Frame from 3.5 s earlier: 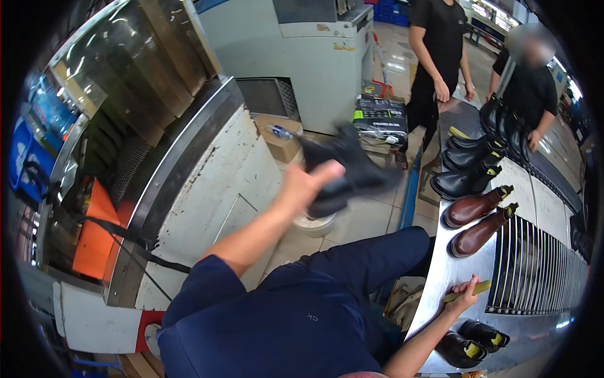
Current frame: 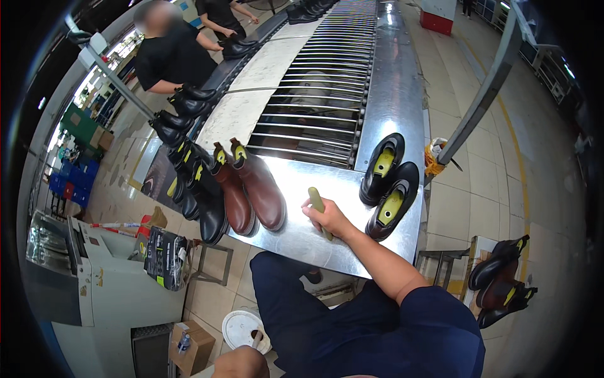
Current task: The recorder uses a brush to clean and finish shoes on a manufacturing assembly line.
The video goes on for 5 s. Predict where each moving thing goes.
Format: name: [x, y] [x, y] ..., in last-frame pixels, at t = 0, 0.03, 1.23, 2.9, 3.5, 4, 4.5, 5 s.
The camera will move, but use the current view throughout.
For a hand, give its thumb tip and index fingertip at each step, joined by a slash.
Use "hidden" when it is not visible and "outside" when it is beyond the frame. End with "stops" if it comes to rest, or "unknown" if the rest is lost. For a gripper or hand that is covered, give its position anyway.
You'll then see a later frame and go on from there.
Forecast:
yellow-green stick tool: [320, 213] [320, 212] [323, 213] [311, 238] [261, 274] [256, 280] [252, 273] [251, 266]
pair of black ankle boots: hidden hidden hidden [306, 99] [306, 99] [305, 102] [311, 118] [313, 207]
left hand: outside outside outside [294, 294]/[284, 269] [271, 273]/[273, 267] [268, 277]/[270, 272] [265, 269]/[267, 264] [263, 265]/[266, 259]
right hand: [307, 209]/[306, 209] [305, 209]/[304, 210] [307, 211]/[306, 210] [300, 234]/[299, 236] [301, 115]/[313, 110] [284, 101]/[301, 86] [290, 105]/[314, 93] [287, 204]/[308, 185]

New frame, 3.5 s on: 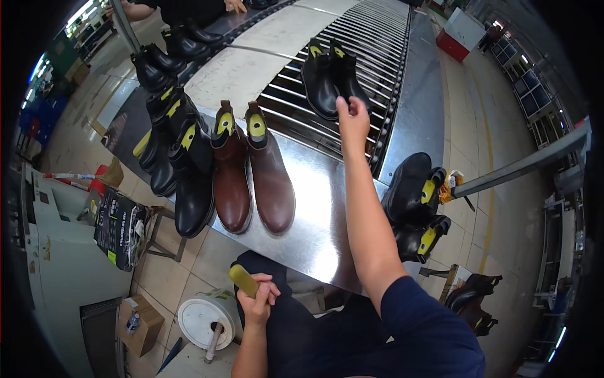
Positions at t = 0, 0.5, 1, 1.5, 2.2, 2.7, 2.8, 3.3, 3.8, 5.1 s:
yellow-green stick tool: [248, 285] [243, 292] [238, 285] [238, 276] [308, 303] [348, 314] [353, 308] [403, 277] [416, 275] [317, 341]
pair of black ankle boots: [334, 81] [322, 85] [332, 107] [330, 220] stops
black zippered ankle boot: [420, 239] [420, 239] [420, 239] [420, 239] [420, 239] [420, 239] [420, 239] [420, 239] [420, 239] [264, 332]
left hand: [262, 285]/[264, 277] [260, 290]/[260, 284] [257, 281]/[258, 275] [254, 276]/[257, 268] [295, 305]/[311, 303] [335, 315]/[338, 312] [335, 313]/[336, 313] [311, 219]/[282, 186] [354, 249]/[345, 229] [230, 331]/[233, 303]
right hand: [328, 102]/[339, 99] [299, 76]/[323, 66] [318, 86]/[346, 81] [301, 210]/[331, 192] [333, 314]/[342, 285] [335, 320]/[325, 307] [342, 313]/[333, 303] [391, 272]/[390, 264] [411, 268]/[408, 258] [307, 364]/[294, 329]

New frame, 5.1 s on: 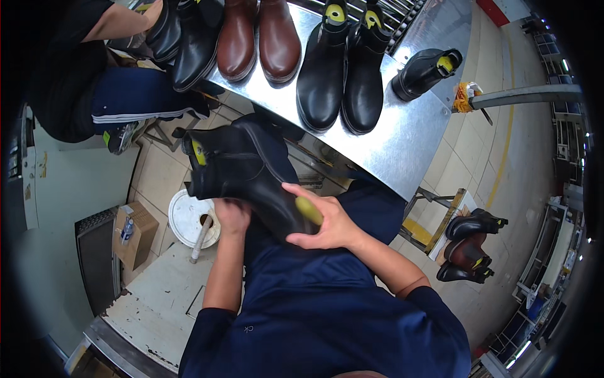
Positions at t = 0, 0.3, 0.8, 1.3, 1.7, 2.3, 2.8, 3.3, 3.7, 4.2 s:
yellow-green stick tool: [310, 212] [294, 240] [421, 185] [422, 155] [410, 158] [406, 156] [404, 155] [439, 157] [470, 155] [450, 125]
black zippered ankle boot: [247, 180] [246, 178] [314, 187] [337, 193] [342, 198] [354, 198] [351, 201] [351, 183] [397, 149] [391, 147]
left hand: [212, 190]/[223, 163] [232, 198]/[231, 171] [301, 211]/[304, 182] [327, 218]/[331, 174] [327, 217]/[333, 180] [332, 211]/[340, 189] [332, 215]/[344, 191] [342, 209]/[341, 170] [402, 138]/[392, 123] [395, 138]/[388, 128]
right hand: [292, 244]/[285, 190] [289, 250]/[277, 211] [435, 181]/[409, 163] [426, 143]/[437, 119] [418, 140]/[412, 134] [419, 138]/[410, 134] [394, 157]/[383, 150] [442, 146]/[425, 139] [486, 147]/[473, 134] [453, 106]/[444, 105]

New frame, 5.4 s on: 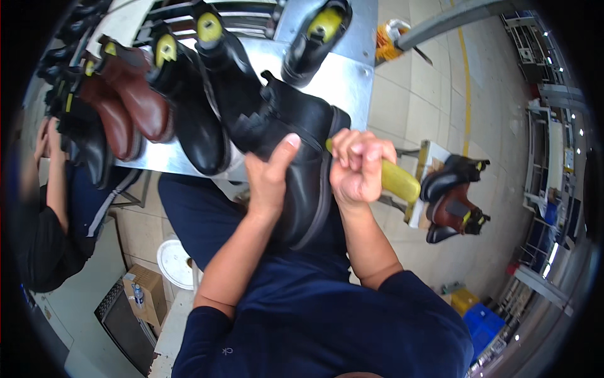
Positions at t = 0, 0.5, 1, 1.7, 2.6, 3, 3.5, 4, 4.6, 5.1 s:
yellow-green stick tool: [376, 171] [378, 128] [378, 153] [372, 151] [353, 158] [381, 186] [321, 168] outside hidden outside
black zippered ankle boot: [296, 156] [296, 158] [301, 158] [299, 159] [302, 163] [283, 176] [249, 220] stops
left hand: [296, 142]/[297, 140] [294, 135]/[297, 131] [295, 140]/[298, 138] [294, 138]/[298, 137] [302, 136]/[303, 137] [282, 167]/[280, 151] [252, 239]/[238, 212] [254, 237]/[238, 210] [258, 235]/[241, 210] [253, 237]/[236, 212]
right hand: [381, 154]/[361, 156] [376, 101]/[372, 108] [374, 128]/[370, 136] [369, 123]/[362, 138] [325, 140]/[331, 144] [356, 175]/[352, 168] [323, 168]/[317, 155] outside unknown

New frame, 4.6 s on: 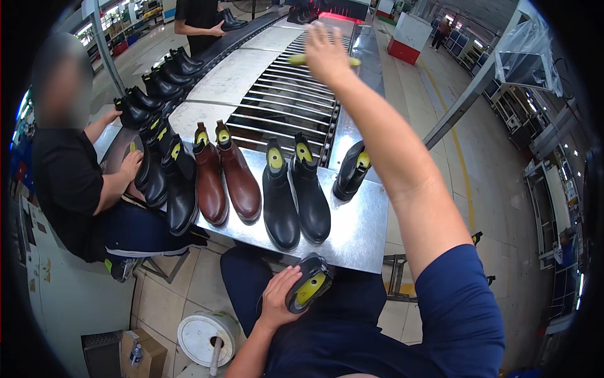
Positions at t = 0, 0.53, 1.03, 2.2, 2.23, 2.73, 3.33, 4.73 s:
yellow-green stick tool: [325, 60] [347, 76] [348, 77] [380, 191] [380, 191] [371, 191] stops
right hand: [317, 56]/[309, 37] [339, 76]/[338, 64] [341, 74]/[331, 55] [372, 185]/[377, 186] [371, 186]/[376, 187] [369, 193]/[373, 184] stops

